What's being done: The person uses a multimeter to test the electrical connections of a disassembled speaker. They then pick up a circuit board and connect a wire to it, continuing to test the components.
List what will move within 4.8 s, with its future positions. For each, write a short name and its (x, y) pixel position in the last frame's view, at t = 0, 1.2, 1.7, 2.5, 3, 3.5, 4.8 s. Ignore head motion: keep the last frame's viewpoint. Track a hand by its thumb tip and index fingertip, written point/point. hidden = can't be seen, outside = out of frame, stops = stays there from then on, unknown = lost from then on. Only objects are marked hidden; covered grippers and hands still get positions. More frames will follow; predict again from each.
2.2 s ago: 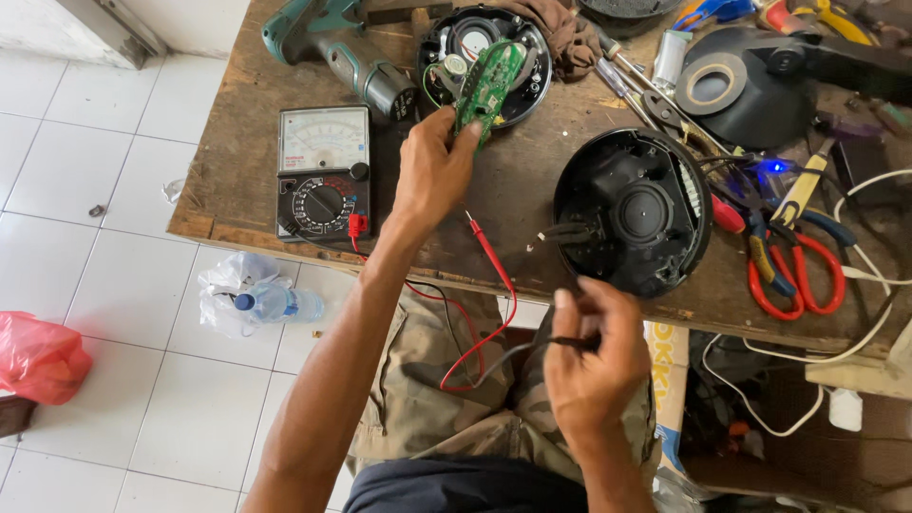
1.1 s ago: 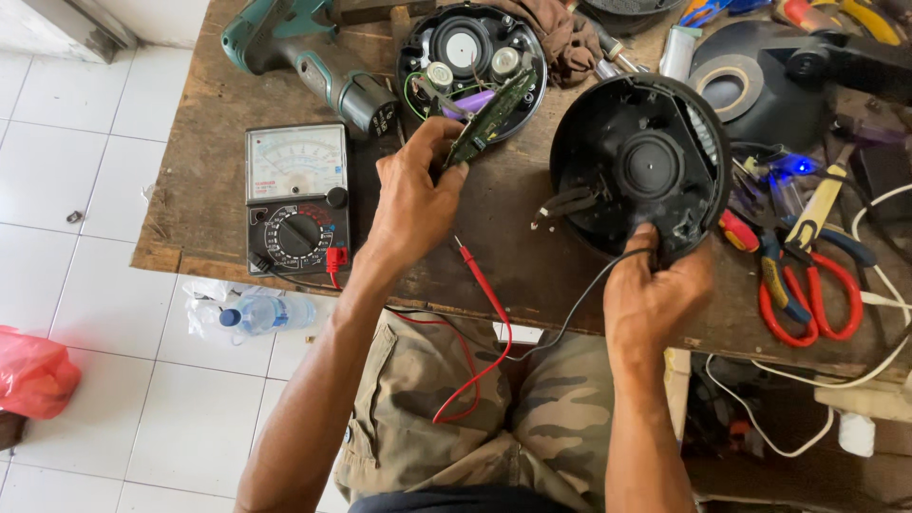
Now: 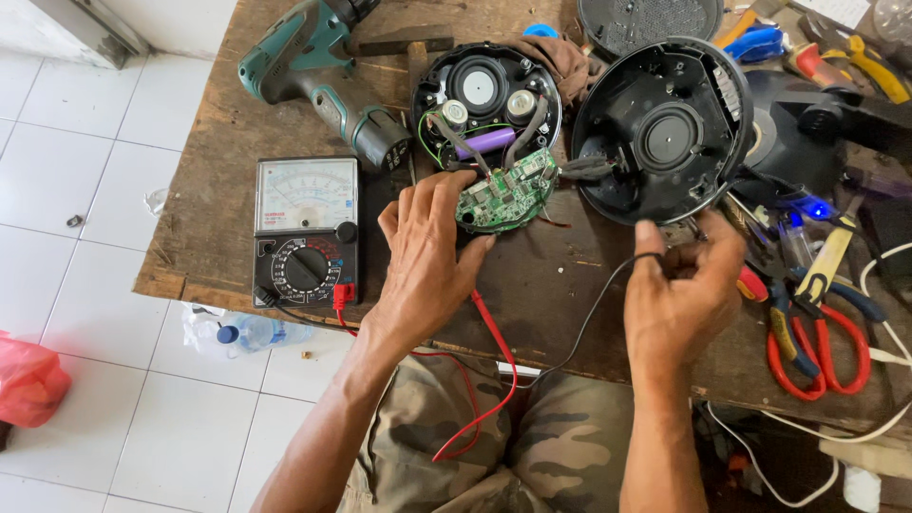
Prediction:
green circuit board: (507, 194) (500, 186) (507, 170) (488, 143) (483, 146) (477, 148) (500, 118)
left hand: (489, 248)/(472, 174) (486, 230)/(488, 210) (479, 202)/(494, 177) (483, 169)/(491, 161) (475, 174)/(480, 156) (489, 191)/(479, 164) (481, 153)/(489, 121)
right hand: (652, 228)/(699, 218) (568, 188)/(559, 175) (571, 185)/(566, 168) (559, 176)/(547, 160) (547, 189)/(548, 152) (505, 204)/(506, 191) (530, 189)/(527, 168)

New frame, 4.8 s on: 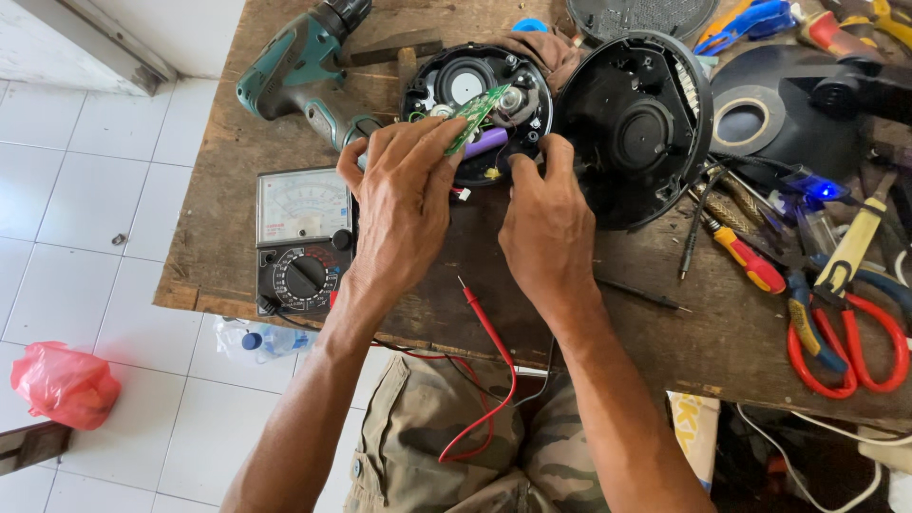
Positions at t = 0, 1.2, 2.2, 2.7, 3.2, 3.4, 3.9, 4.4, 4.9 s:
green circuit board: (475, 118) (483, 128) (506, 129) (514, 136) (513, 138) (511, 131) (513, 137) (512, 137) (520, 139)
black round speaker shell with connector cable: (631, 131) (631, 131) (643, 147) (640, 149) (641, 150) (646, 150) (654, 154) (656, 155) (666, 159)
left hand: (458, 155)/(464, 122) (466, 191)/(473, 155) (505, 165)/(516, 144) (531, 179)/(537, 147) (516, 196)/(536, 152) (507, 187)/(520, 145) (510, 190)/(522, 153) (497, 195)/(509, 166) (511, 194)/(520, 170)
right hand: (519, 187)/(514, 167) (539, 167)/(533, 164) (543, 170)/(541, 167) (545, 166)/(540, 158) (539, 169)/(539, 160) (544, 165)/(542, 154) (533, 164)/(538, 159) (526, 173)/(532, 168) (532, 171)/(531, 169)

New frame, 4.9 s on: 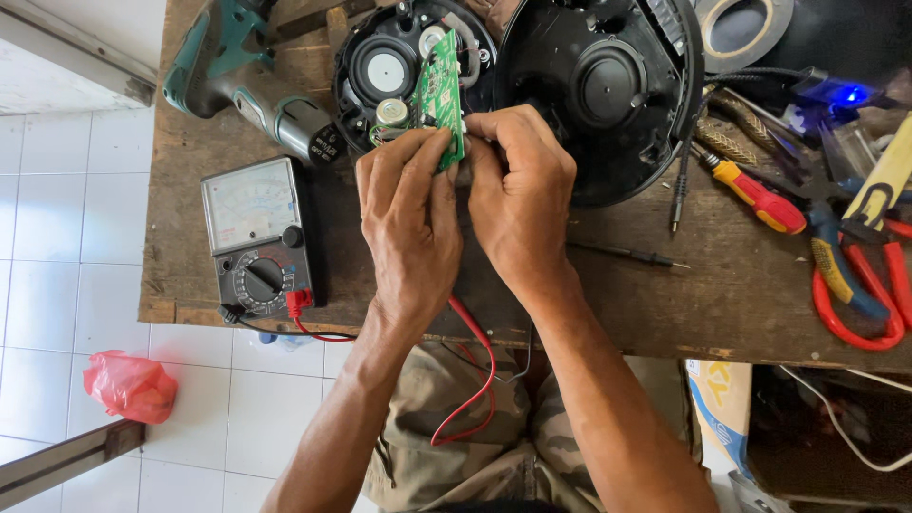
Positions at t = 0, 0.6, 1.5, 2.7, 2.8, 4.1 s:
left hand: (444, 163)/(447, 134) (444, 165)/(448, 133) (445, 163)/(448, 136) (434, 163)/(445, 137) (435, 163)/(446, 137) (425, 172)/(449, 137)
right hand: (471, 131)/(466, 130) (475, 140)/(474, 134) (479, 131)/(463, 130) (479, 142)/(495, 100) (479, 135)/(481, 139) (478, 136)/(468, 146)

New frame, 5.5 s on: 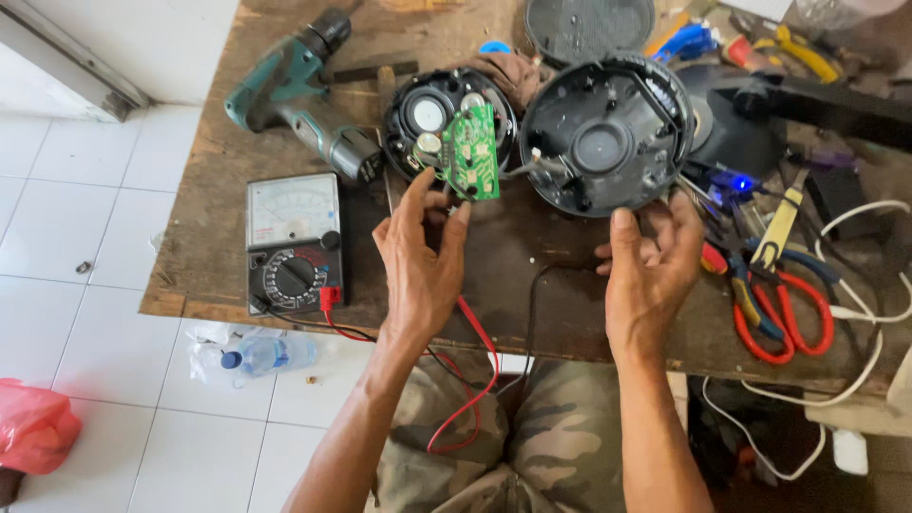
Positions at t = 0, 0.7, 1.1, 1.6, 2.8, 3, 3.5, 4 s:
black round speaker shell with connector cable: (606, 138) (584, 155) (571, 166) (576, 169) (573, 164) (573, 164) (582, 166) (576, 172)
left hand: (470, 213)/(433, 173) (465, 213)/(432, 173) (463, 212)/(439, 177) (453, 200)/(427, 166) (479, 230)/(459, 159) (470, 213)/(456, 162) (478, 198)/(463, 168) (474, 200)/(466, 171)
right hand: (625, 215)/(668, 197) (573, 223)/(641, 195) (541, 238)/(622, 212) (551, 236)/(629, 210) (578, 244)/(621, 220) (510, 196)/(513, 177) (509, 179)/(512, 172) (497, 179)/(495, 170)

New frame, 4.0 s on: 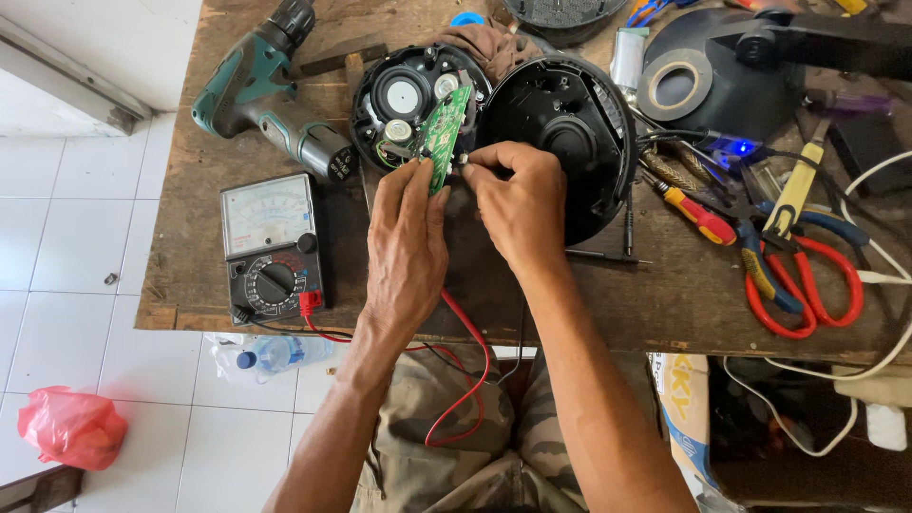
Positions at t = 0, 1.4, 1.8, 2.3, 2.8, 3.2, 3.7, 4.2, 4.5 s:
right hand: (472, 165)/(470, 154) (466, 178)/(467, 169) (468, 178)/(468, 170) (469, 177)/(469, 171) (465, 176)/(463, 165) (463, 178)/(461, 165) (465, 176)/(463, 165) (471, 167)/(460, 161) (459, 172)/(447, 168)

